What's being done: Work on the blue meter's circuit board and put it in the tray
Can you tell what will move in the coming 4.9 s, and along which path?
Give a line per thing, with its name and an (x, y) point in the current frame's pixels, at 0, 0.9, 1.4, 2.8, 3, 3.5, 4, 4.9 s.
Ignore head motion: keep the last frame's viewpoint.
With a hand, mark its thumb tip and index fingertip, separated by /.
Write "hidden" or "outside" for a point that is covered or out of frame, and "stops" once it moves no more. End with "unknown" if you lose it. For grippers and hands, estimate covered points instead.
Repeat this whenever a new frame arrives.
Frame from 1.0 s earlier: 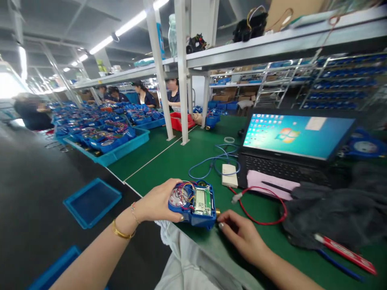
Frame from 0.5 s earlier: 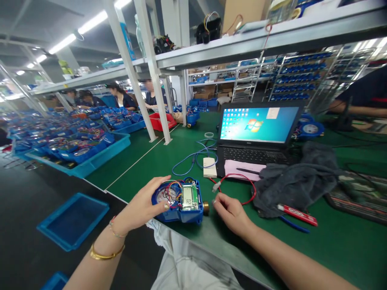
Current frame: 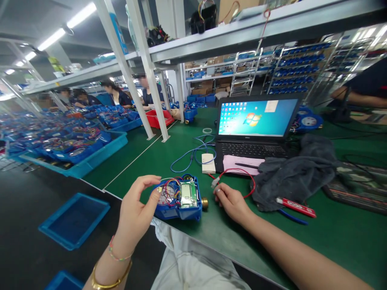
red cable with white connector: (237, 176) (237, 173) (235, 167) (235, 186) (235, 187) (234, 190) (236, 194) (236, 212)
left hand: (159, 189)/(159, 184) (164, 205)/(166, 209) (210, 212)/(207, 204) (194, 220)/(180, 188) (195, 219)/(181, 188) (193, 217)/(181, 188) (193, 216)/(181, 189) (188, 211)/(181, 188)
right hand: (216, 191)/(215, 196) (221, 182)/(214, 177) (218, 186)/(215, 184) (191, 197)/(190, 202) (190, 198)/(189, 202) (188, 197)/(187, 203) (190, 201)/(187, 202) (186, 205)/(183, 203)

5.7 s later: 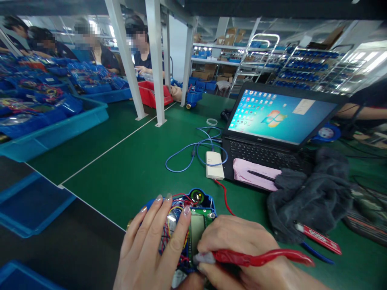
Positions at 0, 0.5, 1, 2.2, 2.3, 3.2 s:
red cable with white connector: (257, 259) (256, 258) (266, 252) (267, 250) stops
left hand: (189, 255)/(186, 214) (192, 257)/(188, 217) (203, 264)/(191, 217) (204, 268)/(191, 218) (202, 267)/(191, 219) (200, 263)/(192, 218)

